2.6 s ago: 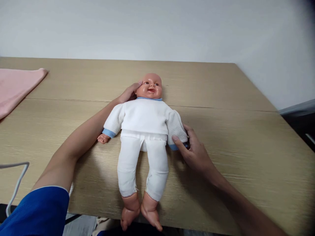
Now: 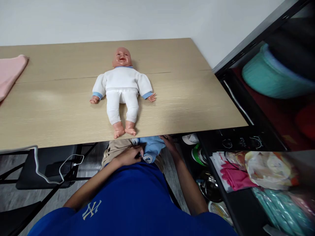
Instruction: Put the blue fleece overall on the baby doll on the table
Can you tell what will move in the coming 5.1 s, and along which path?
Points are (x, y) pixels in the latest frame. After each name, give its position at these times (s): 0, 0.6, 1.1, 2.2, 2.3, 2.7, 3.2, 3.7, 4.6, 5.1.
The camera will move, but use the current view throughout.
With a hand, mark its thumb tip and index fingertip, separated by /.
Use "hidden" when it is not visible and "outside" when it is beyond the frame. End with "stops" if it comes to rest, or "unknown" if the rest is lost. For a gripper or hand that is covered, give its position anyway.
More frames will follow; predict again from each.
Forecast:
blue fleece overall: (152, 147) (142, 155) (136, 157) (129, 147) (128, 149) (128, 155) (126, 154) (129, 145) (124, 132) (125, 128)
left hand: (140, 157)/(143, 156) (140, 159)/(140, 148) (129, 148)/(133, 145) (123, 149)/(124, 140) (123, 145)/(126, 134) (121, 162)/(120, 151) (115, 166)/(131, 145) (112, 141)/(114, 149) (113, 131)/(110, 128) (118, 128)/(116, 122)
right hand: (158, 132)/(157, 138) (148, 148)/(142, 147) (145, 146)/(143, 149) (138, 134)/(131, 131) (133, 145)/(127, 137) (130, 155)/(123, 148) (131, 158)/(121, 144) (125, 138)/(119, 135) (124, 127)/(123, 127) (127, 121)/(127, 120)

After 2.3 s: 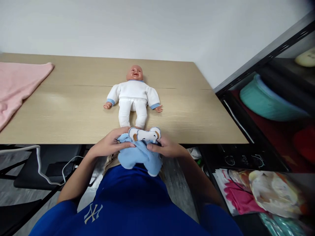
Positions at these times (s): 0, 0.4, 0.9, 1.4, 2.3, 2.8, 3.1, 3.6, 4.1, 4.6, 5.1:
blue fleece overall: (141, 149) (140, 155) (138, 154) (141, 146) (134, 136) (134, 132) (136, 125) (132, 130) (134, 133) (136, 130) (136, 122)
left hand: (136, 146)/(138, 137) (133, 161)/(131, 152) (128, 164)/(141, 148) (127, 141)/(125, 150) (124, 133)/(121, 131) (128, 132)/(126, 126) (129, 124)/(128, 118) (126, 130)/(123, 130) (124, 131)/(124, 131) (126, 129)/(125, 123) (122, 121)/(120, 117)
right hand: (144, 147)/(138, 140) (141, 156)/(134, 149) (141, 159)/(131, 147) (138, 140)/(129, 138) (135, 131)/(133, 131) (136, 127)/(136, 125) (138, 119)/(137, 115) (131, 128)/(132, 126) (137, 131)/(132, 121) (137, 127)/(132, 117) (133, 121)/(134, 115)

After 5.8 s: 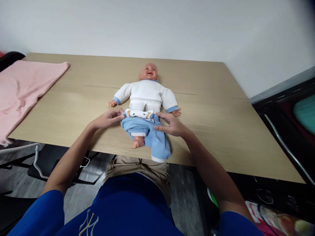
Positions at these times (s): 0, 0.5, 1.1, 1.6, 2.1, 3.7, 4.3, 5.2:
blue fleece overall: (146, 130) (151, 130) (153, 128) (151, 131) (151, 130) (151, 123) (154, 135) (156, 142)
left hand: (126, 117)/(124, 120) (155, 122)/(148, 115) (149, 122)/(153, 111) (150, 124)/(150, 121) (140, 132)/(148, 126) (148, 125)/(151, 124) (154, 137)/(147, 132) (150, 139)/(152, 128)
right hand: (152, 129)/(151, 121) (160, 126)/(161, 119) (161, 118)/(163, 119) (164, 111)/(163, 118) (165, 132)/(159, 128) (161, 131)/(155, 125) (157, 140)/(160, 130) (160, 147)/(163, 142)

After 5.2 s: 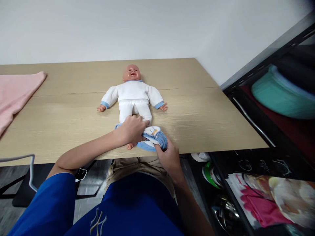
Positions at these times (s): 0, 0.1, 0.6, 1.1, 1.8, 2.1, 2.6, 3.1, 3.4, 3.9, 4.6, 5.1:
blue fleece overall: (151, 139) (151, 139) (149, 137) (146, 129) (145, 126) (143, 128) (142, 121) (140, 119) (138, 112) (140, 115) (136, 111) (133, 110)
left hand: (144, 138)/(144, 126) (143, 138)/(144, 126) (145, 137)/(152, 125) (144, 129)/(149, 124) (139, 130)/(133, 119) (130, 137)/(128, 128) (122, 110)/(123, 115) (126, 111)/(125, 113) (126, 101)/(122, 106) (125, 104)/(119, 108) (123, 97)/(122, 100) (116, 97)/(115, 99)
right hand: (155, 143)/(157, 138) (154, 143)/(156, 137) (152, 140)/(158, 131) (156, 134)/(160, 127) (156, 115)/(156, 118) (154, 122)/(154, 118) (152, 106)/(152, 108) (150, 105)/(150, 106) (146, 96)/(148, 100) (151, 104)/(151, 107) (146, 99)/(148, 100) (133, 127)/(129, 124)

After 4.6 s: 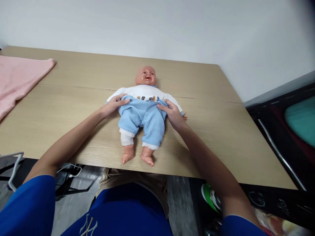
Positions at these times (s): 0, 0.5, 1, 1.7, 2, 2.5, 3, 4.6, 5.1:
left hand: (131, 100)/(129, 102) (122, 99)/(122, 100) (131, 148)/(122, 127) (120, 131)/(113, 123) (129, 109)/(123, 100) (134, 102)/(127, 99) (128, 104)/(126, 105) (129, 101)/(132, 108) unknown
right hand: (156, 105)/(159, 106) (137, 136)/(133, 132) (133, 141)/(134, 131) (155, 113)/(157, 105) (154, 112)/(158, 106) (157, 105)/(159, 105) (161, 106)/(158, 106) unknown

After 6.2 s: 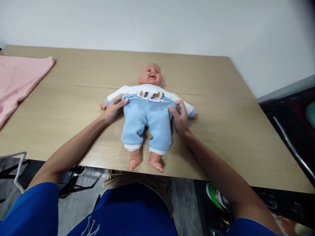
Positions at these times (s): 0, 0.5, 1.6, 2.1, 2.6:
left hand: (128, 98)/(128, 101) (131, 93)/(131, 97) (126, 91)/(127, 94) (125, 93)/(124, 94) (123, 95)/(124, 97)
right hand: (167, 106)/(173, 108) (167, 100)/(165, 98) (165, 98)/(168, 96) (149, 90)/(152, 86) unknown

